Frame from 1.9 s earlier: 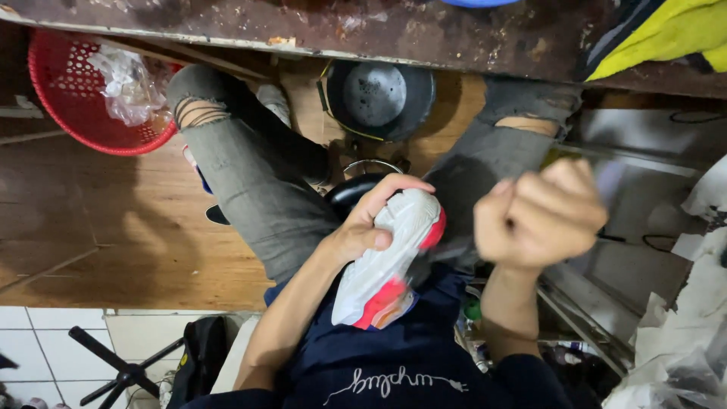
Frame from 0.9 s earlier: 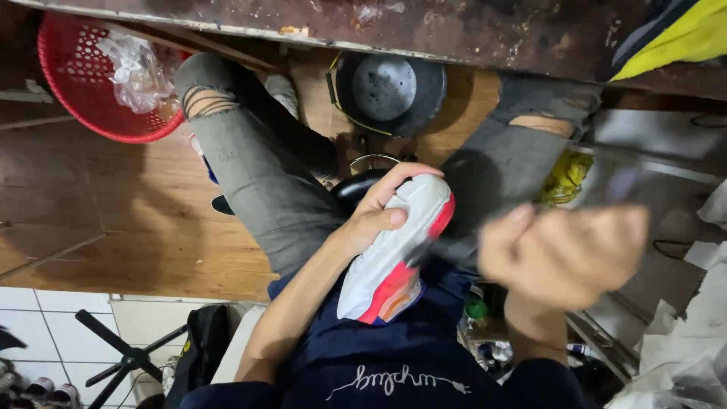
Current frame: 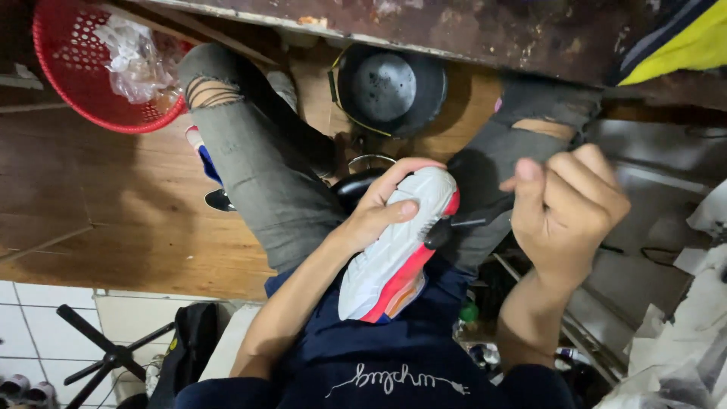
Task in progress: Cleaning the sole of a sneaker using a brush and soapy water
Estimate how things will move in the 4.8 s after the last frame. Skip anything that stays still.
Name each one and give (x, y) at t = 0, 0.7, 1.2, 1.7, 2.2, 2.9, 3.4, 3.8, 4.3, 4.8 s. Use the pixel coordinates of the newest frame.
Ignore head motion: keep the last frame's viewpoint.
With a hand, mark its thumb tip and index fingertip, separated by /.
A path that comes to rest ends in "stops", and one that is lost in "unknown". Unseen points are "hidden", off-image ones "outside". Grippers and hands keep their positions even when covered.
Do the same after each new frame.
black long-handled brush: (517, 204) (501, 223) (515, 212) (475, 247) (486, 251) (501, 248) (438, 288) (481, 260) (416, 292) (427, 301)
left hand: (415, 204)/(437, 166) (412, 203)/(436, 164) (411, 201)/(436, 164) (405, 194)/(433, 161) (408, 199)/(438, 163) (406, 203)/(439, 166) (410, 194)/(438, 162) (417, 191)/(438, 159) (419, 186)/(433, 156) (420, 185)/(422, 155)
right hand: (526, 159)/(505, 185) (513, 231)/(538, 203) (542, 207)/(555, 193) (453, 240)/(463, 230) (456, 245)/(460, 241) (461, 253)/(463, 244) (417, 277)/(415, 271) (430, 267)/(428, 254) (395, 278)/(396, 273) (414, 282)/(416, 283)

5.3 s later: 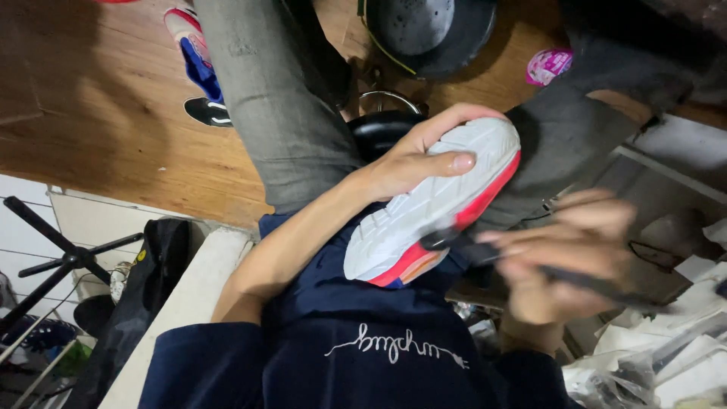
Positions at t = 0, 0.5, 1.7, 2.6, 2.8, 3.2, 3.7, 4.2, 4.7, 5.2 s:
sneaker with white and red sole: (433, 203) (438, 212) (449, 229) (448, 233) (452, 237) (452, 232) (449, 225) stops
black long-handled brush: (540, 269) (614, 250) (611, 275) (601, 297) (637, 274) (572, 317) (609, 293) (593, 286) (550, 300) (637, 265)
left hand: (470, 162)/(498, 120) (469, 178)/(514, 136) (462, 206)/(522, 169) (467, 221)/(530, 180) (468, 226)/(534, 184) (461, 216)/(530, 170) (472, 206)/(532, 157) (478, 205)/(532, 160) (481, 201)/(534, 160) (482, 196)/(534, 155)
right hand: (498, 261)/(502, 254) (591, 255)/(547, 248) (594, 263)/(588, 259) (623, 280)/(616, 274) (640, 267)/(637, 257) (563, 306)/(561, 289) (554, 287)/(570, 283) (554, 273)/(556, 268) (540, 281)/(537, 281) (598, 254)/(577, 246)

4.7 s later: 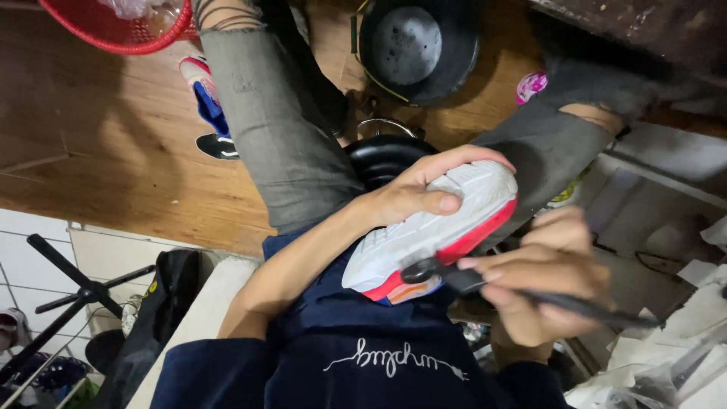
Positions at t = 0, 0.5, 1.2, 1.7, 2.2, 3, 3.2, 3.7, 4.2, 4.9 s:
black long-handled brush: (523, 292) (596, 253) (512, 284) (533, 288) (592, 264) (489, 299) (488, 301) (557, 268) (468, 289) (532, 280)
left hand: (456, 206)/(506, 168) (457, 201)/(506, 164) (451, 197)/(500, 157) (453, 193)/(500, 156) (450, 196)/(499, 159) (449, 180)/(498, 153) (448, 178)/(496, 153) (449, 176)/(495, 152) (454, 173)/(491, 148) (453, 171)/(487, 143)
right hand: (511, 275)/(511, 276) (559, 244)/(545, 241) (497, 265)/(491, 264) (561, 284)/(518, 267) (543, 258)/(548, 257) (468, 283)/(470, 277) (496, 295)/(475, 291) (503, 258)/(495, 262) (437, 276)/(440, 270) (480, 268)/(476, 270)

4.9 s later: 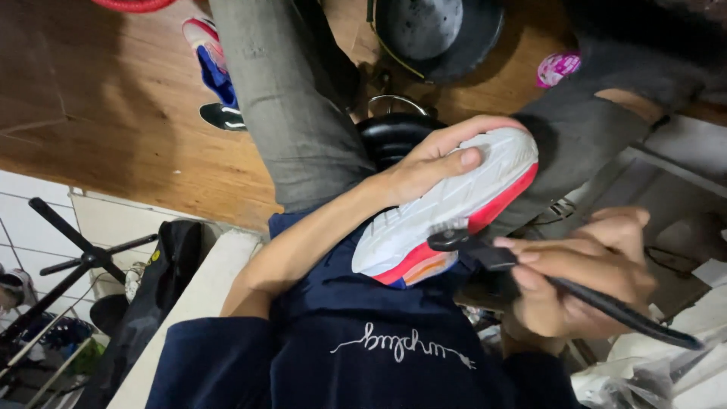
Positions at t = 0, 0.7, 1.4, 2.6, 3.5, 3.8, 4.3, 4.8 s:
sneaker with white and red sole: (443, 209) (442, 211) (440, 205) (439, 208) (450, 222) (451, 218) (444, 230) (448, 224)
black long-handled brush: (557, 279) (518, 288) (487, 290) (513, 267) (609, 243) (639, 257) (640, 263) (607, 267)
left hand: (478, 158)/(515, 129) (478, 160)/(519, 134) (478, 144)/(505, 121) (467, 149)/(514, 127) (462, 188)/(527, 153) (473, 192)/(534, 155) (448, 208)/(525, 171) (463, 201)/(529, 167)
right hand: (501, 263)/(496, 264) (497, 266)/(495, 263) (458, 267)/(463, 266) (475, 256)/(480, 247) (554, 245)/(554, 247) (626, 263)/(574, 258) (621, 251)/(611, 245) (602, 244)/(608, 242)

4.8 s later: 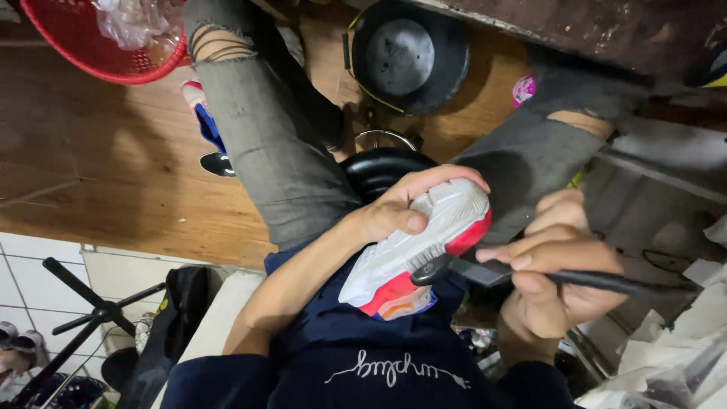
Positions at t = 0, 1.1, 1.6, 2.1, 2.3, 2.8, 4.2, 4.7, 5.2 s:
sneaker with white and red sole: (415, 250) (418, 254) (419, 256) (423, 259) (421, 261) (417, 260) (413, 261) (405, 269) (410, 267)
black long-handled brush: (548, 277) (515, 302) (537, 317) (584, 314) (588, 306) (547, 324) (549, 327) (553, 317) (530, 325)
left hand: (421, 228)/(484, 190) (429, 234)/(486, 197) (432, 240)/(490, 203) (433, 254)/(490, 209) (437, 257)/(490, 212) (434, 256)/(489, 210) (419, 250)/(484, 208) (395, 252)/(471, 229) (413, 250)/(481, 224)
right hand: (539, 257)/(547, 255) (510, 288)/(504, 286) (520, 307)/(527, 297) (556, 309)/(547, 300) (560, 309)/(551, 303) (527, 314)/(516, 306) (541, 324)/(532, 309) (555, 306)/(549, 295) (540, 325)/(534, 307)

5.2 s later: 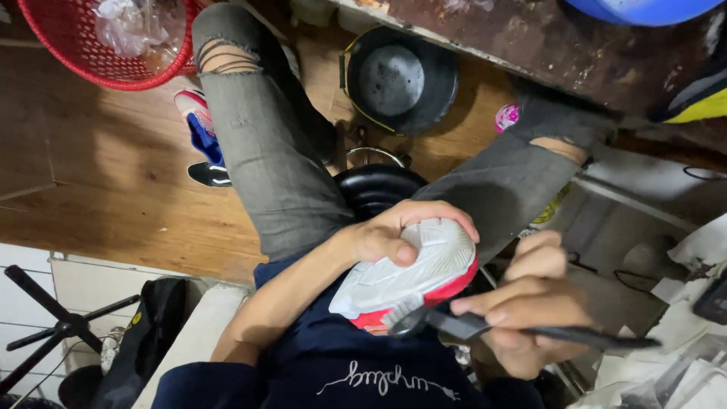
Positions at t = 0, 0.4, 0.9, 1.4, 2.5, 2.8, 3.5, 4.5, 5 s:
sneaker with white and red sole: (406, 275) (408, 277) (410, 276) (410, 272) (409, 263) (410, 260) (413, 261) (421, 266) (421, 262)
black long-handled brush: (520, 328) (602, 288) (558, 316) (508, 331) (495, 317) (496, 307) (560, 281) (589, 275) (562, 283)
left hand: (410, 258)/(472, 237) (411, 264)/(473, 240) (413, 262)/(474, 238) (416, 254)/(472, 229) (420, 239)/(475, 214) (421, 231)/(475, 208) (420, 231)/(473, 206) (423, 244)/(472, 218) (437, 238)/(483, 207)
right hand: (530, 328)/(523, 311) (588, 301)/(579, 289) (543, 320)/(536, 308) (499, 324)/(494, 315) (489, 310)/(476, 301) (493, 300)/(480, 290) (541, 274)/(536, 265) (557, 284)/(542, 279) (534, 278)/(527, 280)

